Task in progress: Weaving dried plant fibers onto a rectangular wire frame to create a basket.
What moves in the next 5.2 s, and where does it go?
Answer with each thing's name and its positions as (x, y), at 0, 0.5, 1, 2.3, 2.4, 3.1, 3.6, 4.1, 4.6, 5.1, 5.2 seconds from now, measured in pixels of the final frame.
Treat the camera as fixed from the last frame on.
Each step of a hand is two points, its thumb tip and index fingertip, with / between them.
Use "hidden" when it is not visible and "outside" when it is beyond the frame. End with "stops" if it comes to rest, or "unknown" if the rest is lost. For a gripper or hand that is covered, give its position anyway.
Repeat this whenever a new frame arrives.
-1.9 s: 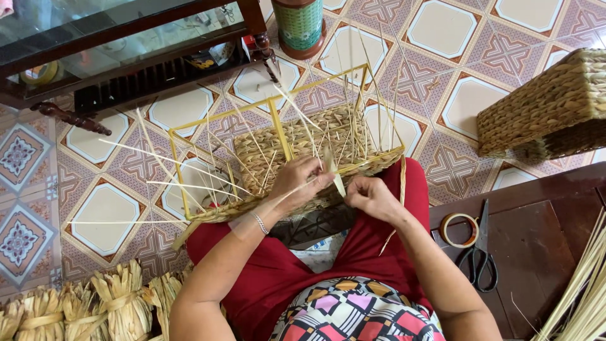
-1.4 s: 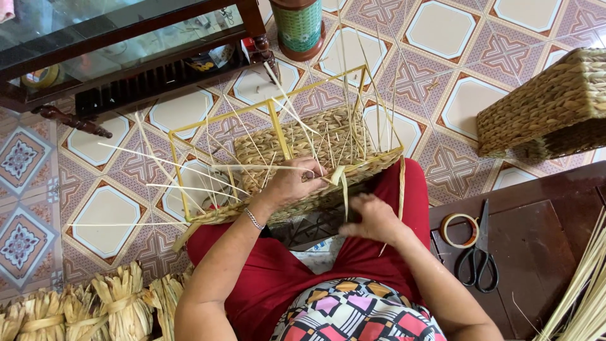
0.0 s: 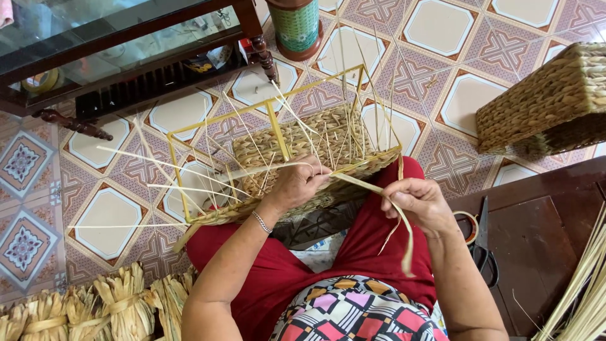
flat dried fiber weaving strand: (382, 191) (349, 183) (342, 184) (340, 180) (335, 178) (345, 186) (352, 185) (342, 180) (363, 182) (360, 181) (358, 186)
left hand: (328, 177)/(329, 174) (319, 161)/(321, 152) (321, 163)/(329, 160) (339, 171)/(338, 166) (340, 172)/(338, 170) (334, 175)/(347, 170) (306, 179)/(326, 147) (336, 174)/(334, 160) (339, 171)/(339, 167) (335, 166)/(334, 169) (335, 164)/(335, 169)
right hand: (395, 196)/(388, 193) (363, 195)/(366, 214) (345, 166)/(342, 188) (347, 179)/(351, 173) (345, 178)/(352, 173) (370, 191)/(375, 190) (369, 202)/(371, 179) (350, 189)/(350, 187) (381, 187)/(388, 176) (367, 182)/(375, 184) (366, 191)/(375, 195)

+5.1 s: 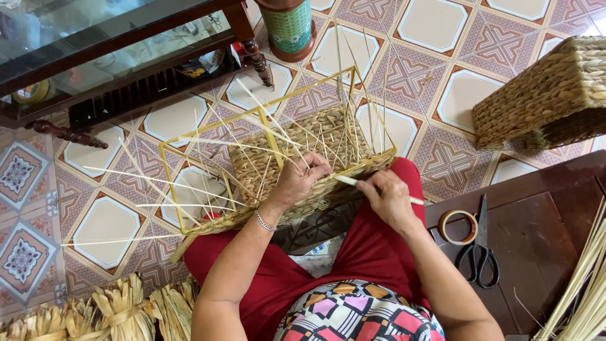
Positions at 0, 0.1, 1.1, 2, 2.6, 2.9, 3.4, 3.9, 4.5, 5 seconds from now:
flat dried fiber weaving strand: (354, 183) (353, 188) (345, 185) (346, 173) (342, 173) (338, 173) (366, 194) (350, 179) (356, 180) (382, 184)
left hand: (328, 169)/(327, 172) (329, 167)/(329, 171) (320, 158)/(321, 151) (336, 172)/(333, 165) (336, 174)/(335, 172) (336, 175)/(335, 173) (331, 167)/(339, 158) (306, 184)/(328, 153) (338, 181)/(338, 175) (320, 186)/(337, 165)
right hand: (361, 184)/(370, 185) (361, 193)/(370, 196) (358, 198)/(365, 212) (351, 187)/(346, 175) (349, 182)/(348, 174) (346, 180)/(349, 176) (391, 218)/(400, 216) (357, 188)/(361, 179) (371, 185)/(376, 189) (392, 189)/(384, 180)

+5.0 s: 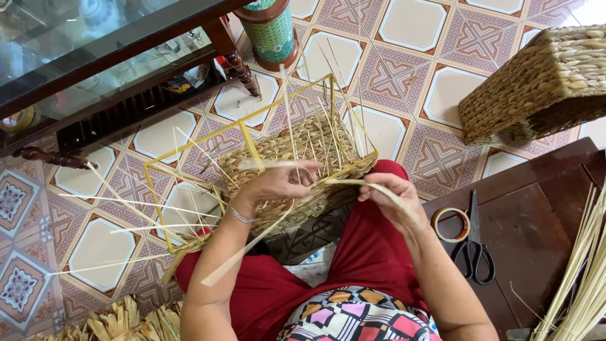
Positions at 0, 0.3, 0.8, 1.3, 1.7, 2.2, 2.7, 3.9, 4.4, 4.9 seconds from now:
flat dried fiber weaving strand: (367, 185) (352, 192) (347, 189) (338, 172) (338, 169) (343, 167) (344, 185) (369, 186) (340, 170) (345, 168)
left hand: (307, 191)/(322, 169) (312, 149)/(321, 146) (330, 166)/(335, 158) (331, 170)/(332, 163) (336, 174)/(336, 164) (336, 169)/(330, 172) (325, 170)/(337, 161) (323, 168)/(327, 172) (333, 168)/(335, 160) (344, 156)/(342, 153)
right hand: (378, 189)/(370, 180) (374, 182)/(365, 186) (350, 171)/(350, 185) (343, 185)/(342, 176) (343, 185)/(340, 175) (338, 183)/(342, 175) (360, 207)/(366, 205) (374, 189)/(367, 182) (342, 171)/(346, 183) (355, 181)/(356, 169)

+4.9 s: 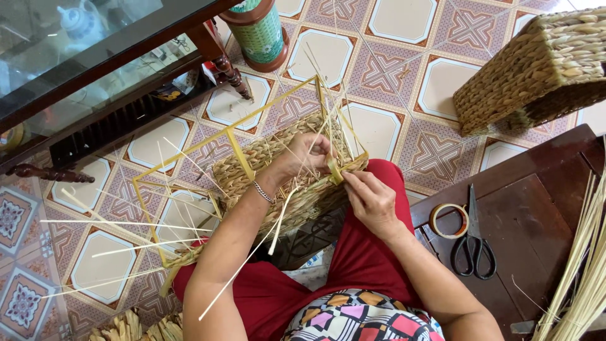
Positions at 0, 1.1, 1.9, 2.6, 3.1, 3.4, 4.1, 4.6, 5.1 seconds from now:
flat dried fiber weaving strand: (335, 171) (332, 173) (355, 185) (346, 180) (348, 174) (342, 173) (338, 166) stops
left hand: (335, 159)/(332, 156) (335, 170)/(335, 170) (332, 162)/(333, 165) (327, 162)/(330, 166) (332, 168)/(330, 154) (333, 168)/(336, 159) (335, 170)/(333, 165) (335, 170)/(327, 171) (333, 175)/(331, 172)
right hand: (346, 184)/(346, 173) (341, 176)/(344, 174) (379, 197)/(384, 197) (354, 183)/(363, 184) (355, 178)/(348, 179) (345, 168)/(343, 178) (344, 180)/(343, 172) (339, 177)/(344, 172) (339, 178)/(344, 174)

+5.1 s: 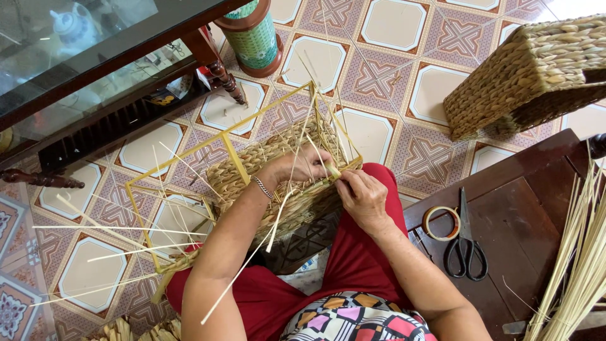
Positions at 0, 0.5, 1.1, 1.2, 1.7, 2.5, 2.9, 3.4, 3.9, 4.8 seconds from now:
flat dried fiber weaving strand: (333, 170) (335, 170) (367, 179) (369, 169) (354, 164) (347, 168) (338, 164) (335, 163) (336, 164) (359, 175)
left hand: (331, 176)/(329, 174) (329, 167)/(334, 161) (332, 160)/(338, 161) (330, 158)/(337, 163) (335, 152)/(335, 150) (318, 144)/(325, 139) (336, 159)/(340, 156) (338, 168)/(340, 159) (340, 166)/(340, 169) (338, 161)/(342, 159)
right hand: (337, 179)/(342, 175) (344, 181)/(350, 182) (399, 185)/(403, 187) (401, 172)/(405, 175) (364, 159)/(364, 157) (354, 180)/(350, 169) (357, 183)/(349, 169) (358, 182)/(351, 171) (346, 175)/(352, 169) (378, 180)/(381, 183)

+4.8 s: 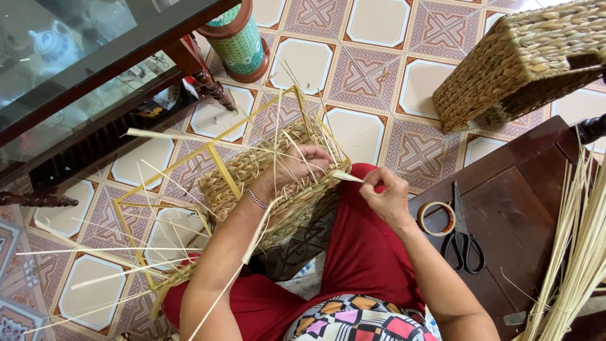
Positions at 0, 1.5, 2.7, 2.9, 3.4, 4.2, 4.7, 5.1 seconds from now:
flat dried fiber weaving strand: (348, 177) (342, 168) (337, 168) (336, 170) (350, 175) (349, 167) (342, 168) (342, 167)
left hand: (327, 165)/(331, 162) (325, 155)/(328, 150) (334, 167)/(338, 155) (333, 168)/(334, 159) (334, 161)/(336, 164) (334, 159)/(334, 160) (324, 165)/(331, 160) (322, 165)/(329, 161)
right hand: (368, 181)/(371, 184) (345, 169)/(350, 164) (345, 175)/(350, 170) (344, 174)/(349, 174) (368, 178)/(367, 180) (351, 167)/(351, 162) (343, 173)/(348, 166) (341, 173)/(347, 166)

